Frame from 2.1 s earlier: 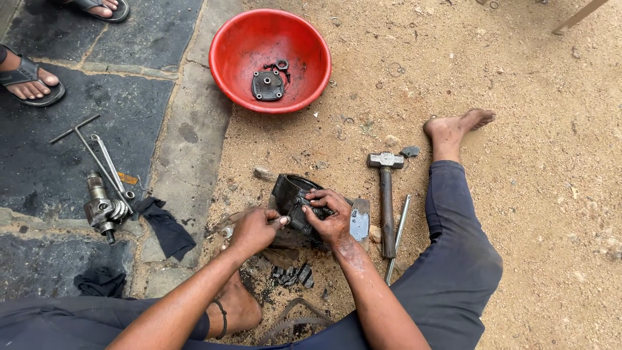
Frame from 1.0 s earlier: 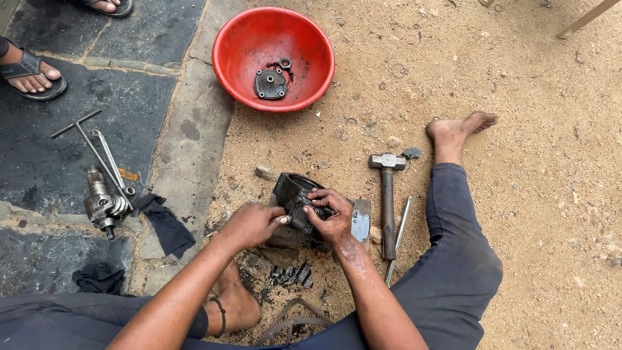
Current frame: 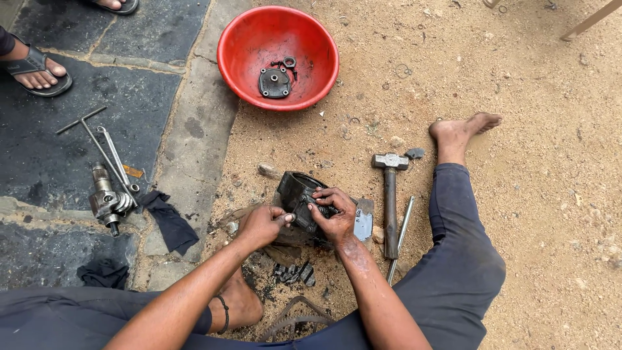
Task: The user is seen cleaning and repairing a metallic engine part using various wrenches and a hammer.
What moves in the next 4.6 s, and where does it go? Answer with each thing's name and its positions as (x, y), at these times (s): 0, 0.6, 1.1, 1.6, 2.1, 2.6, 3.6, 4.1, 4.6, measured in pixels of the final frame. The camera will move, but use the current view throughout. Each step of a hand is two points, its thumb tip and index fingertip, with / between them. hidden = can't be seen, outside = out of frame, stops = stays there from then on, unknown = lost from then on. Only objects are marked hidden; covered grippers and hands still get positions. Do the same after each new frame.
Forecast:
silver combination wrench: (260, 223) (287, 232) (274, 228) (264, 203) (263, 206) (285, 235) (265, 199) (270, 192) (269, 196)
left hand: (292, 220)/(286, 227) (289, 219)/(292, 234) (289, 216)/(286, 231) (286, 218)/(285, 213) (293, 219)/(286, 215) (290, 219)/(296, 234) (288, 220)/(289, 213) stops

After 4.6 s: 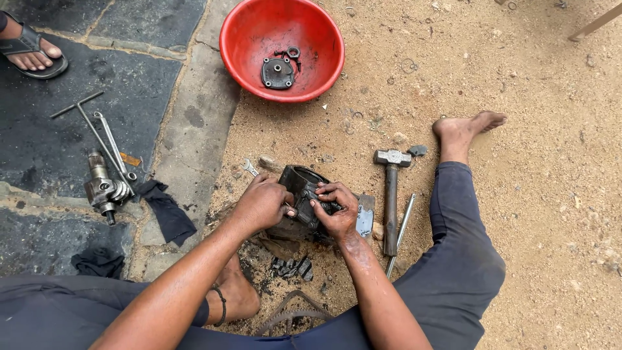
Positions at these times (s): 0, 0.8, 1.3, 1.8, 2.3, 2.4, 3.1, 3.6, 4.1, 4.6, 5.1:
silver combination wrench: (270, 190) (260, 213) (284, 230) (282, 234) (261, 198) (260, 199) (265, 197) (262, 207) (269, 227) (286, 229) (279, 233)
left hand: (290, 212)/(288, 205) (293, 214)/(287, 216) (292, 213)/(297, 226) (290, 221)/(291, 233) (291, 216)/(286, 212) (290, 219)/(285, 213) (290, 218)/(287, 211) (294, 218)/(284, 210) (292, 216)/(286, 225) (292, 215)/(292, 233) (286, 217)/(285, 239)

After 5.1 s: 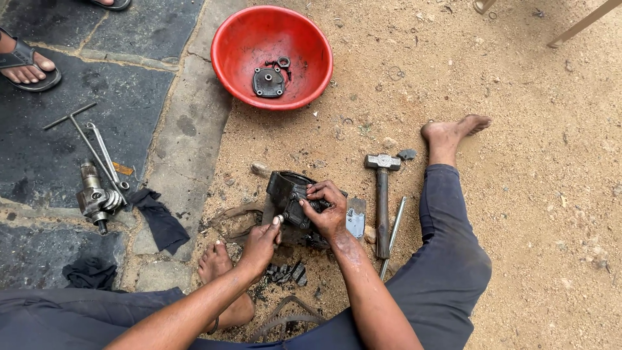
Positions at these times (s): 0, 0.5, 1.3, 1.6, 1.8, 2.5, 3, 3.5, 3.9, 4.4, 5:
silver combination wrench: (271, 236) (255, 200) (254, 204) (255, 204) (254, 213) (278, 239) (257, 200) (257, 202) (259, 230) (251, 226) (261, 201)
left hand: (278, 220)/(278, 242) (281, 220)/(278, 213) (283, 218)/(278, 213) (286, 219)/(278, 215) (286, 219)/(278, 216) (281, 223)/(285, 242) (281, 219)/(280, 212) (284, 219)/(279, 212) (284, 217)/(286, 224) (275, 215)/(275, 226) (283, 222)/(282, 217)
right hand: (303, 202)/(311, 200) (303, 203)/(311, 200) (303, 202)/(311, 200) (304, 201)/(312, 200) (303, 200)/(311, 199) (304, 200)/(312, 199) (305, 202)/(313, 200) (306, 201)/(314, 198) (306, 197)/(315, 195) (311, 199)/(312, 192) (320, 200)/(315, 196)

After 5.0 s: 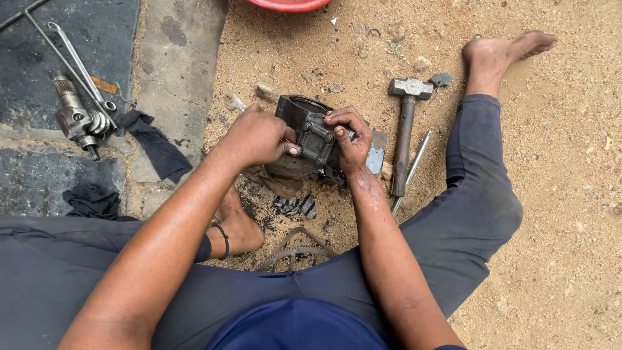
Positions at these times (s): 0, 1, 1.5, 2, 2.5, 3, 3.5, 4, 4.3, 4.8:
silver combination wrench: (265, 126) (259, 141) (269, 120) (289, 166) (291, 165) (270, 140) (280, 125) (275, 131) (275, 126) (296, 171)
left hand: (290, 151)/(289, 147) (288, 153)/(285, 149) (294, 147)/(288, 139) (301, 149)/(303, 162) (294, 148)/(295, 167) (307, 160)/(293, 152) (303, 155)/(296, 141) (303, 151)/(290, 148) (307, 152)/(284, 145) (304, 154)/(304, 174)
right hand: (335, 128)/(329, 122) (336, 118)/(332, 123) (336, 113)/(331, 118) (342, 111)/(334, 117) (344, 118)/(338, 122) (347, 119)/(340, 120) (342, 120)/(338, 120) (342, 118)/(342, 116) (341, 115)/(342, 113) (342, 111)/(341, 112)

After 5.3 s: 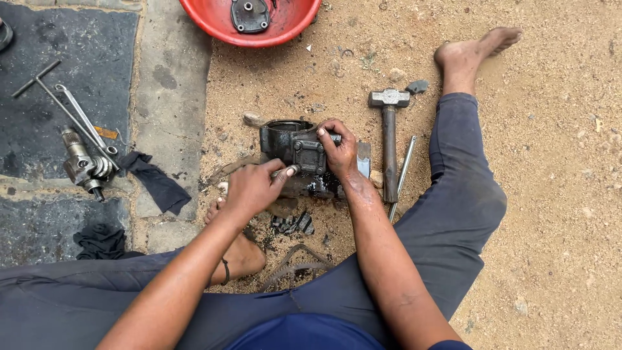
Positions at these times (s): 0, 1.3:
silver combination wrench: (259, 179) (294, 191)
left hand: (291, 172)/(283, 173) (295, 173)/(302, 190)

